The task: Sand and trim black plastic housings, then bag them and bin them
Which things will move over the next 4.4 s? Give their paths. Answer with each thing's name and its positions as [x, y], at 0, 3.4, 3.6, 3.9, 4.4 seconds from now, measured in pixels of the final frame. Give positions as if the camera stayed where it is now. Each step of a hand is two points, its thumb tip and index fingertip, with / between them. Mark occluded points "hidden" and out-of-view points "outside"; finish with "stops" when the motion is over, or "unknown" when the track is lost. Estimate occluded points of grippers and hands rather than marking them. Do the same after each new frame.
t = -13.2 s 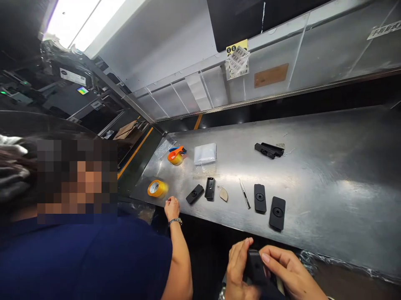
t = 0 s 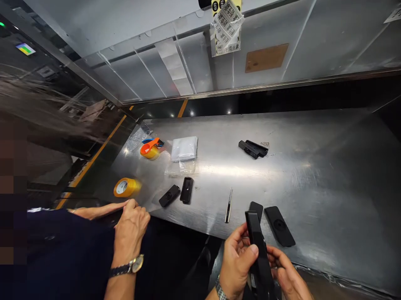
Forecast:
black plastic housing: [259, 254] [215, 259] [219, 258] [213, 260] [214, 257]
left hand: [258, 248]/[251, 225] [163, 201]/[166, 212] [195, 198]/[198, 208] [166, 196]/[187, 190] [165, 195]/[188, 187]

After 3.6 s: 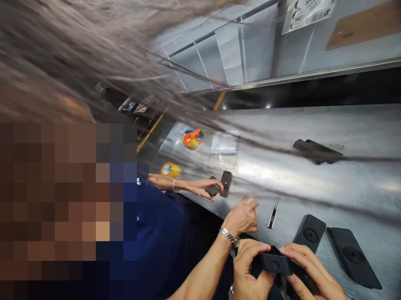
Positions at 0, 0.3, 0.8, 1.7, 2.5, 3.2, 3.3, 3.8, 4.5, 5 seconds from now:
black plastic housing: [276, 268] [276, 267] [279, 264] [278, 264] [279, 272] [258, 219] [256, 213] [258, 210] [253, 214] [253, 214]
black plastic housing: [354, 257] [354, 257] [354, 257] [354, 257] [354, 257] [352, 250] [364, 260] [371, 283] [355, 262] [354, 250]
left hand: [243, 195]/[246, 206] [216, 186]/[236, 185] [218, 185]/[240, 183] [236, 201]/[239, 188] [220, 195]/[227, 181] unknown

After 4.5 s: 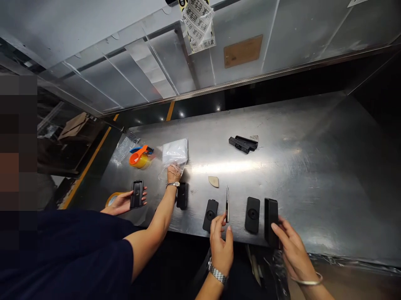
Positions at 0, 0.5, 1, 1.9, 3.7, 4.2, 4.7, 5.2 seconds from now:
black plastic housing: [253, 214] [252, 212] [254, 226] [251, 242] hidden [210, 242] [212, 242] [206, 247]
left hand: [229, 226]/[226, 214] [232, 235]/[229, 223] [232, 233]/[228, 221] [233, 240]/[229, 222] unknown
right hand: [273, 222]/[270, 215] [249, 215]/[259, 205] [261, 225]/[250, 216] [259, 238]/[248, 230] unknown

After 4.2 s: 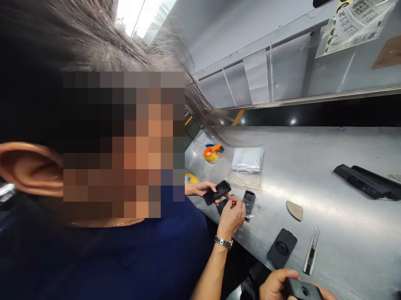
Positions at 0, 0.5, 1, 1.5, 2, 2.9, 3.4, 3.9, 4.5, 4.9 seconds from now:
black plastic housing: [302, 291] [306, 293] [298, 293] outside outside outside outside outside outside outside
left hand: [229, 198]/[246, 200] outside/[288, 265] outside/[282, 261] outside/[292, 271] outside/[294, 277] outside/[312, 290] outside/[300, 286] outside/[306, 297] outside outside/[286, 287]

